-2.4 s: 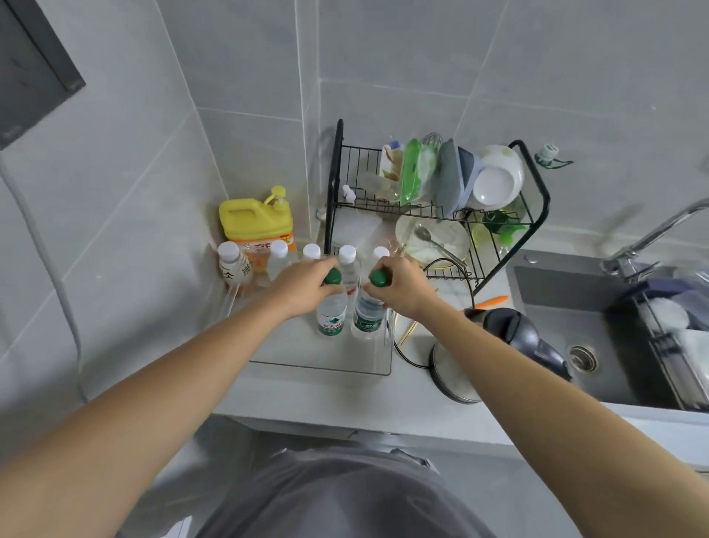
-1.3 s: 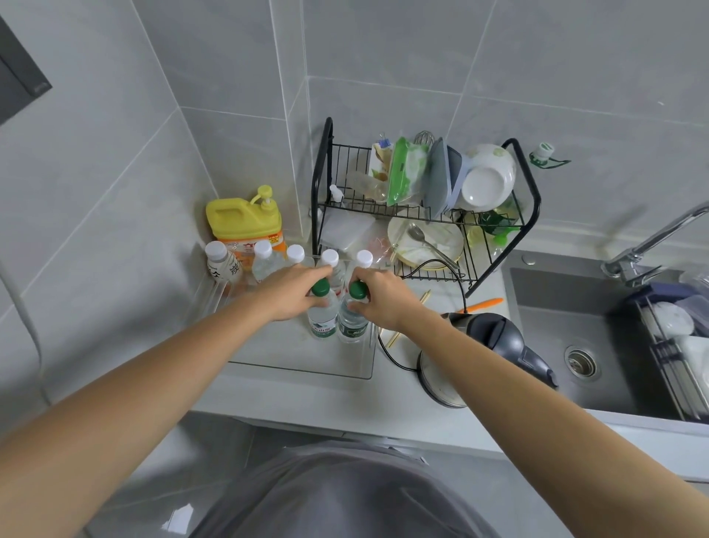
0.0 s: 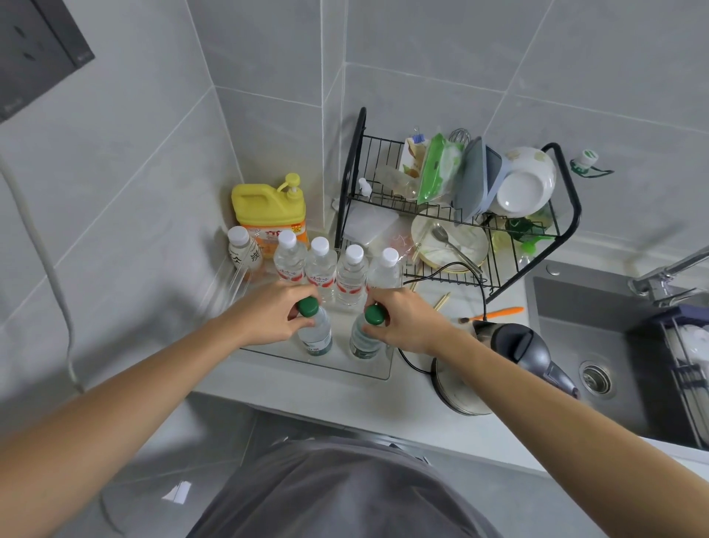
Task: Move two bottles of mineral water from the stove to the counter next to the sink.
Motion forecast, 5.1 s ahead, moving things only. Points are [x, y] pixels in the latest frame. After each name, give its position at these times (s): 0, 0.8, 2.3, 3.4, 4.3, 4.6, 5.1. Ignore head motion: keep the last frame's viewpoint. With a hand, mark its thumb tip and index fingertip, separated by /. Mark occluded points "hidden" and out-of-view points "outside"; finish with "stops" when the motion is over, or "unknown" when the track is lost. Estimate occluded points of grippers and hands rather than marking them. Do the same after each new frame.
white-capped red-label water bottle: [320, 267] [321, 272] [316, 270] [322, 270] [322, 285] [322, 285] [321, 270]
white-capped red-label water bottle: [351, 276] [350, 279] [348, 277] [354, 274] [366, 274] [362, 270] [356, 271]
white-capped red-label water bottle: [384, 274] [384, 274] [384, 274] [384, 274] [407, 276] [398, 272] [387, 281]
left hand: [314, 322]/[315, 307] [326, 251]/[330, 235] [318, 255]/[316, 240] [319, 258]/[325, 244] [361, 266]/[367, 247] [359, 267]/[365, 244] [322, 259]/[328, 245]
right hand: [365, 329]/[372, 316] [355, 261]/[347, 243] [336, 254]/[350, 243] [348, 260]/[358, 240] [387, 268]/[395, 249] [385, 270]/[388, 249] [348, 259]/[348, 241]

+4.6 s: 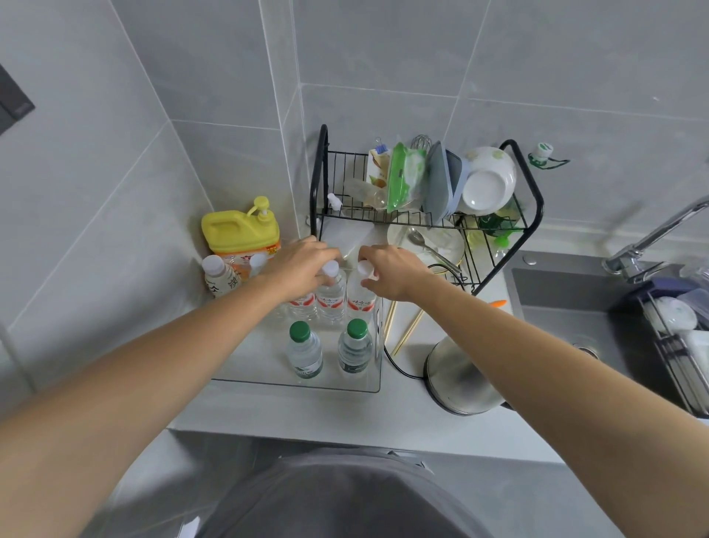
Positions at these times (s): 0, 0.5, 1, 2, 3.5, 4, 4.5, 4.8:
green-capped water bottle: [305, 351] [305, 351] [305, 351] [305, 351] [323, 327] [323, 328] [329, 329] [329, 329]
green-capped water bottle: [354, 347] [354, 347] [354, 347] [354, 347] [357, 322] [356, 326] [362, 324] [362, 324]
white-capped red-label water bottle: [260, 266] [260, 266] [255, 291] [262, 274] stops
white-capped red-label water bottle: [300, 303] [299, 291] [296, 290] [294, 277] stops
left hand: [337, 283]/[340, 258] [299, 279]/[304, 264] [258, 283]/[271, 260] [302, 316]/[300, 303] [327, 318]/[329, 298] [321, 318]/[327, 302] [389, 270]/[381, 251] [588, 360]/[578, 310]
right hand: [363, 282]/[364, 261] [325, 276]/[324, 258] [295, 280]/[294, 252] [336, 304]/[338, 292] [356, 307]/[363, 294] [356, 312]/[365, 298] [423, 288]/[440, 271] [615, 391]/[629, 361]

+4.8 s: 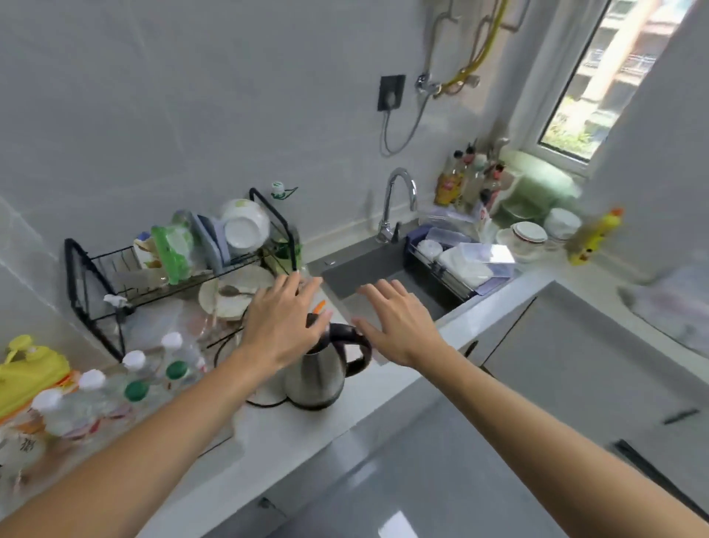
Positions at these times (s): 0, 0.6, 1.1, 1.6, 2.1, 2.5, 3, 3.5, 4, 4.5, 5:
left hand: [329, 307]/[318, 281] outside outside outside outside outside outside outside unknown
right hand: [355, 317]/[361, 294] outside outside outside unknown

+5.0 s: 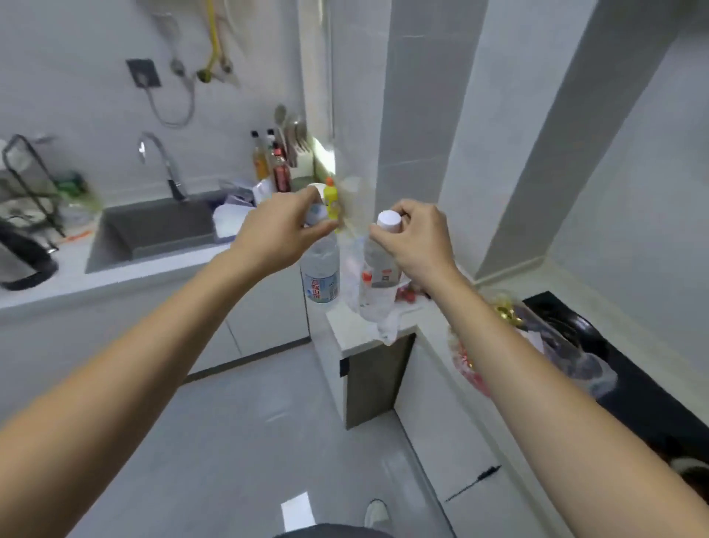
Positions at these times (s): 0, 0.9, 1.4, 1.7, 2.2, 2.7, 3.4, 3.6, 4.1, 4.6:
water bottle with blue and red label: [320, 261] outside outside outside outside outside outside outside outside outside
white-capped clear bottle with red markings: [380, 270] outside outside outside outside outside outside stops
left hand: [340, 217]/[317, 208] outside outside outside outside outside outside outside outside outside
right hand: [374, 227]/[387, 232] outside outside outside outside outside outside outside outside outside

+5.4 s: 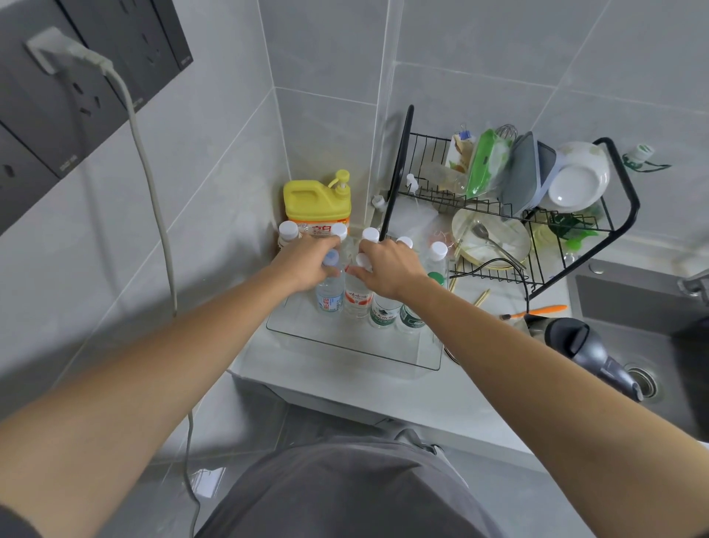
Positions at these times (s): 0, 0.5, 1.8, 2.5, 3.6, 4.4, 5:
left hand: [339, 274]/[331, 254] [372, 233]/[363, 202] unknown
right hand: [351, 266]/[369, 259] [388, 240]/[404, 209] unknown

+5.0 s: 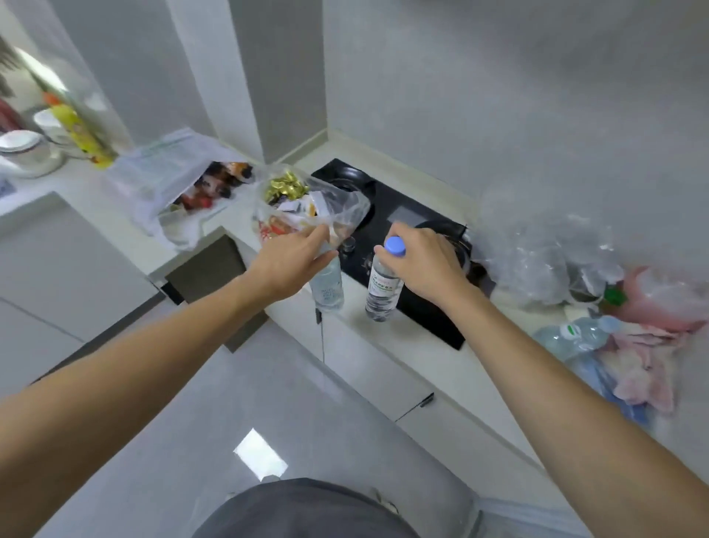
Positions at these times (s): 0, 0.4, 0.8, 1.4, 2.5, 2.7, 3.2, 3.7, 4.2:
pale blue water bottle: [326, 278] [57, 287] outside outside outside outside outside outside outside
clear bottle with dark blue cap: [385, 281] [119, 262] outside outside outside outside outside outside outside
left hand: [335, 251]/[320, 243] [26, 246]/[15, 242] outside outside unknown
right hand: [377, 249]/[396, 250] [77, 230]/[103, 227] outside outside outside outside outside outside outside

